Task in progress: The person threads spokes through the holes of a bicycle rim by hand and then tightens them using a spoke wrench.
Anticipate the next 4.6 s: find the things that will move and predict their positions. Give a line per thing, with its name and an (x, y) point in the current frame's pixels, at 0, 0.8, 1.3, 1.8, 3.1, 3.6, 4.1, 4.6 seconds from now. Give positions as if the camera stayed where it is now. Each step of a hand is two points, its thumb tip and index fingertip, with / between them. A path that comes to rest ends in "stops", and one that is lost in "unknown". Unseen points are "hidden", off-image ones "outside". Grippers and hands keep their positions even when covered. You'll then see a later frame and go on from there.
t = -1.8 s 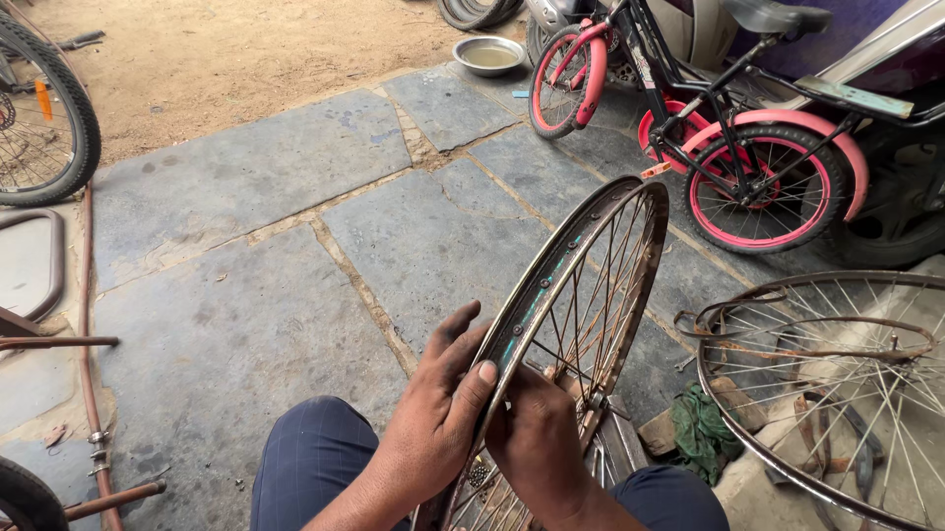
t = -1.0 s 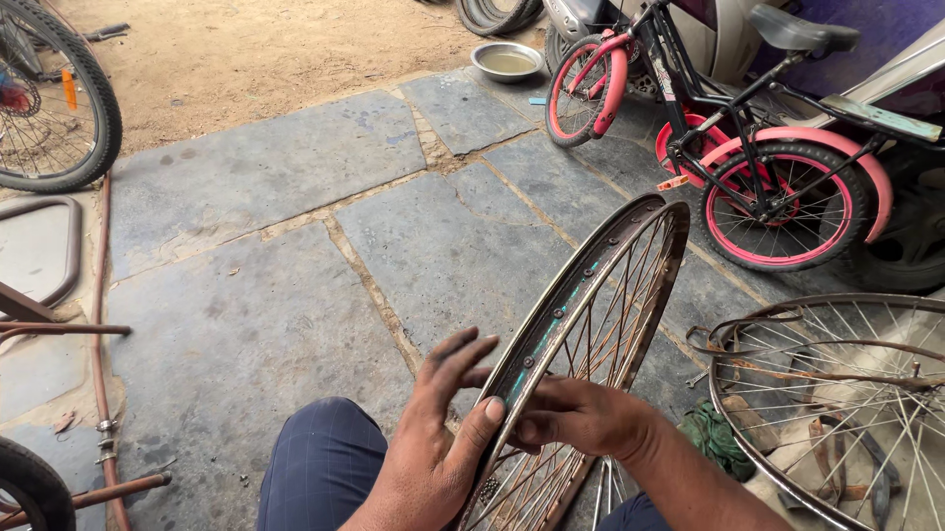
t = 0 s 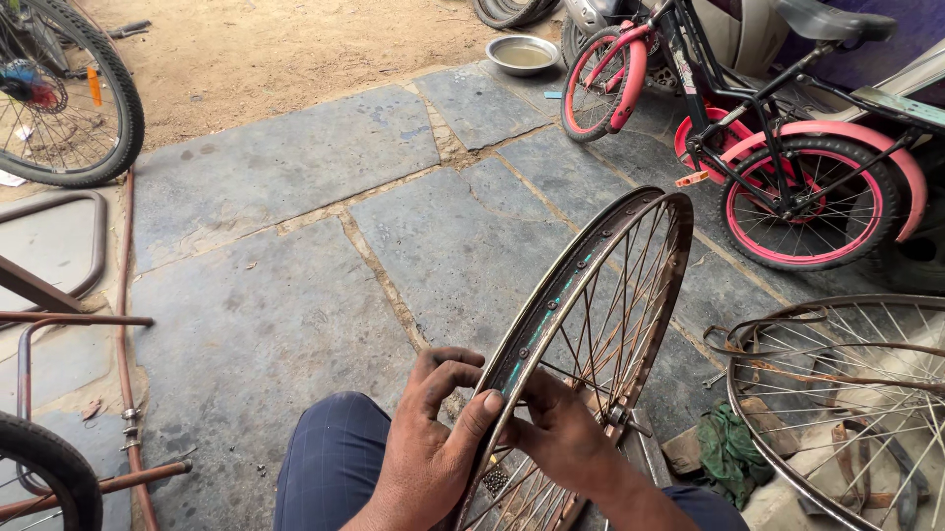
rusty spoked bicycle wheel with teal rim strip: (576, 360) (573, 365) (564, 370) (558, 367) (566, 367) (569, 372) (567, 376) (564, 368)
small metal spoke wrench: hidden (507, 436) hidden hidden hidden (518, 386) hidden hidden
left hand: (498, 394)/(488, 389) (471, 438)/(473, 385) (506, 353)/(506, 319) (492, 355)/(496, 322) (473, 421)/(481, 379) (483, 395)/(482, 359) (502, 360)/(507, 329) (501, 360)/(500, 328)
right hand: (496, 422)/(489, 387) (513, 450)/(515, 425) (526, 359)/(508, 345) (494, 385)/(497, 349) (537, 369)/(520, 349) (523, 400)/(526, 379) (527, 360)/(517, 339) (504, 379)/(517, 345)

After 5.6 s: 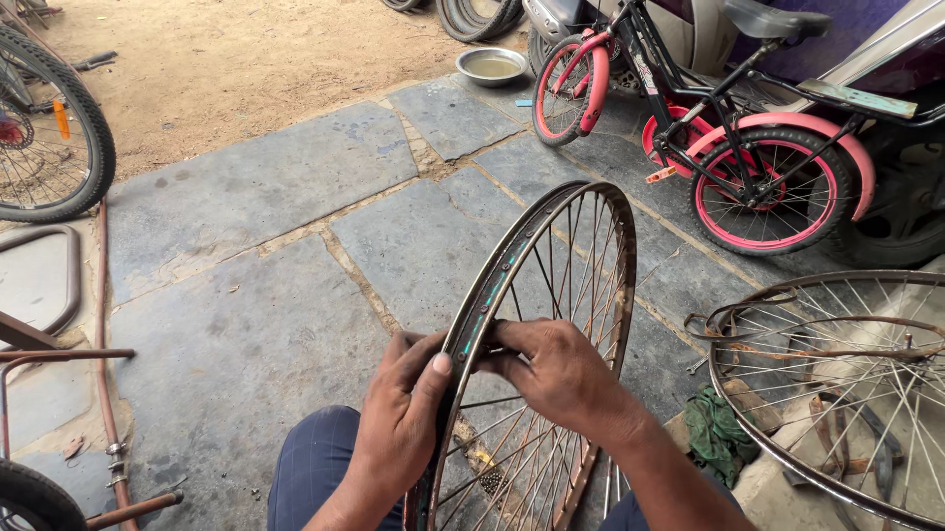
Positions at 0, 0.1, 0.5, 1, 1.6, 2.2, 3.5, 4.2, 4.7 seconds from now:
rusty spoked bicycle wheel with teal rim strip: (529, 357) (536, 354) (542, 357) (542, 362) (549, 354) (555, 356) (554, 344) stops
left hand: (444, 356)/(454, 333) (445, 387)/(446, 349) (452, 395)/(452, 357) (478, 342)/(485, 312) (489, 336)/(489, 306) (470, 394)/(474, 358) (480, 341)/(482, 317) (484, 341)/(482, 304) (494, 341)/(498, 320)
right hand: (482, 364)/(477, 345) (495, 349)/(492, 337) (505, 386)/(521, 371) (499, 361)/(488, 337) (490, 362)/(487, 344) (525, 357)/(513, 345) (504, 360)/(484, 340) (486, 358)/(485, 338) (487, 355)/(515, 337)

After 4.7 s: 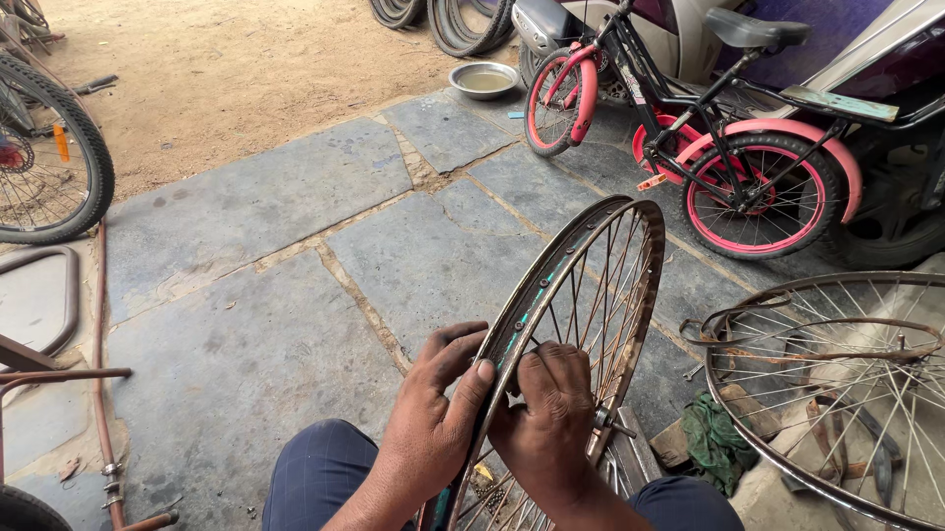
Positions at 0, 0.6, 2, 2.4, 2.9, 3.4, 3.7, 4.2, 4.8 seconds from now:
small metal spoke wrench: hidden hidden (543, 392) (532, 395) (517, 399) (500, 403) hidden hidden hidden
left hand: (489, 364)/(494, 342) (488, 367)/(490, 342) (456, 412)/(459, 386) (465, 397)/(468, 368) (484, 369)/(486, 344) (482, 369)/(485, 345) (492, 374)/(499, 346) (476, 372)/(484, 351) (466, 422)/(466, 379)
right hand: (483, 377)/(510, 359) (510, 370)/(488, 357) (532, 383)/(542, 371) (493, 408)/(477, 396) (491, 405)/(510, 360) (484, 420)/(504, 396) (510, 418)/(494, 392) (482, 414)/(494, 391) (505, 429)/(492, 409)

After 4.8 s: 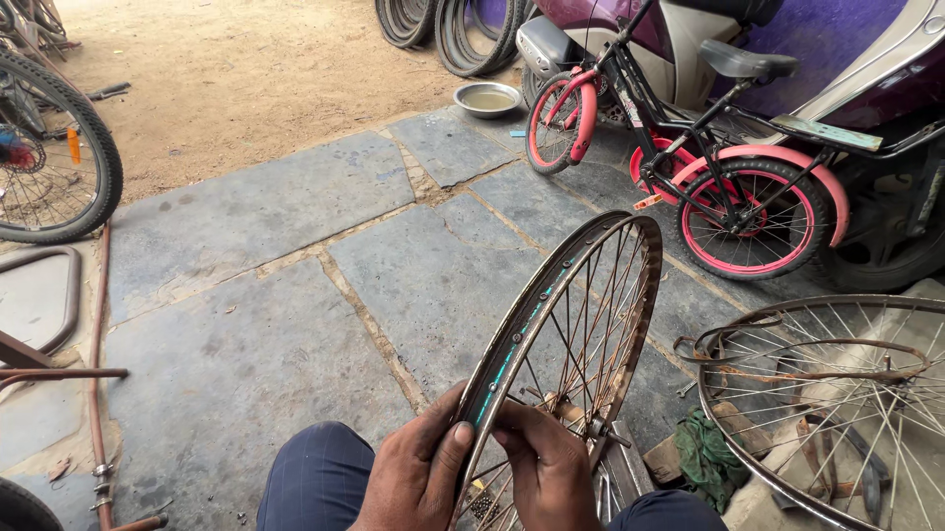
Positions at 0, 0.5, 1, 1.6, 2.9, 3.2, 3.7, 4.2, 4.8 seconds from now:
left hand: (467, 421)/(467, 380) (488, 373)/(491, 343) (485, 370)/(489, 343) (492, 378)/(494, 349) (479, 413)/(481, 376) (468, 426)/(469, 382) (489, 374)/(492, 346) (480, 367)/(480, 343) (483, 367)/(488, 342)
right hand: (504, 430)/(491, 410) (491, 415)/(493, 375) (480, 387)/(506, 378) (488, 395)/(516, 390) (504, 406)/(507, 389) (527, 395)/(537, 380) (506, 383)/(486, 379) (499, 385)/(476, 373) (486, 401)/(481, 376)

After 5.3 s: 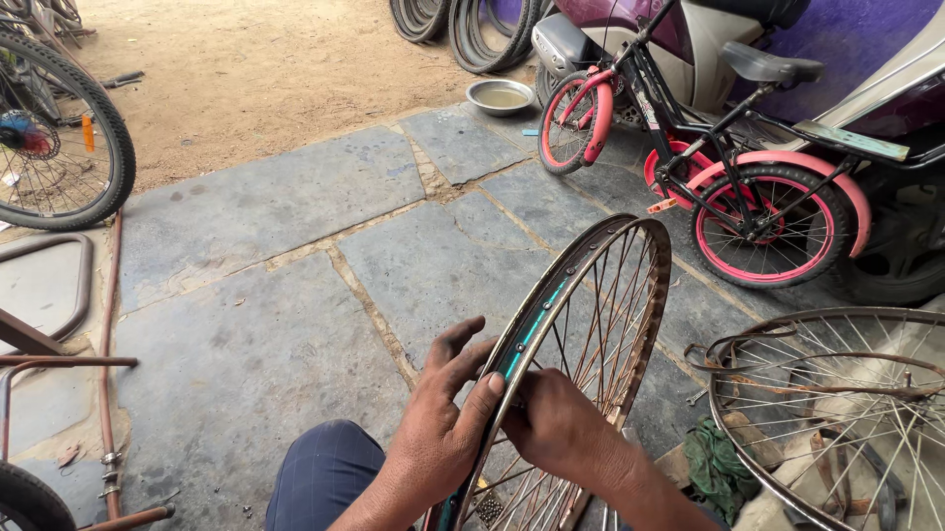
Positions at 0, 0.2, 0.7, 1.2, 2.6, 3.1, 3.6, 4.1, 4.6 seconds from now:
left hand: (500, 374)/(502, 343) (498, 377)/(501, 345) (501, 380)/(505, 348) (492, 376)/(496, 349) (491, 371)/(495, 339) (484, 369)/(489, 340) (483, 370)/(489, 347) (497, 376)/(501, 354) (500, 382)/(500, 363)
right hand: (500, 410)/(504, 397) (492, 403)/(501, 392) (520, 422)/(504, 417) (494, 411)/(501, 390) (513, 390)/(496, 378) (499, 366)/(477, 370) (494, 409)/(502, 363) (486, 388)/(514, 383) (521, 411)/(522, 393)

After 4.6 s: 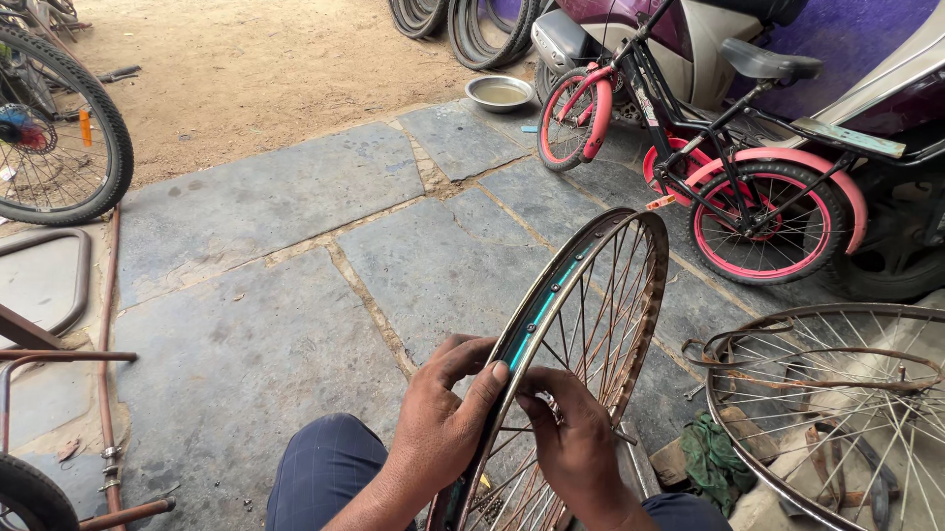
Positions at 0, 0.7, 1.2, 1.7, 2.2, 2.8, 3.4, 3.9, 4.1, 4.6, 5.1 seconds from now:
small metal spoke wrench: (548, 404) hidden hidden (513, 417) hidden hidden hidden hidden (510, 398) hidden hidden
left hand: (504, 366)/(503, 349) (493, 365)/(498, 346) (501, 367)/(500, 340) (465, 416)/(468, 385) (504, 372)/(505, 343) (502, 377)/(500, 351) (500, 369)/(498, 340) (503, 370)/(501, 341) (492, 367)/(494, 339) (504, 372)/(504, 343) (517, 380)/(514, 345)
right hand: (524, 396)/(524, 379) (501, 401)/(519, 352) (497, 379)/(515, 373) (510, 430)/(518, 407) (524, 388)/(503, 364) (516, 416)/(498, 395) (500, 392)/(505, 382) (493, 394)/(520, 390) (505, 430)/(516, 399) (517, 412)/(517, 375) (483, 400)/(515, 381)

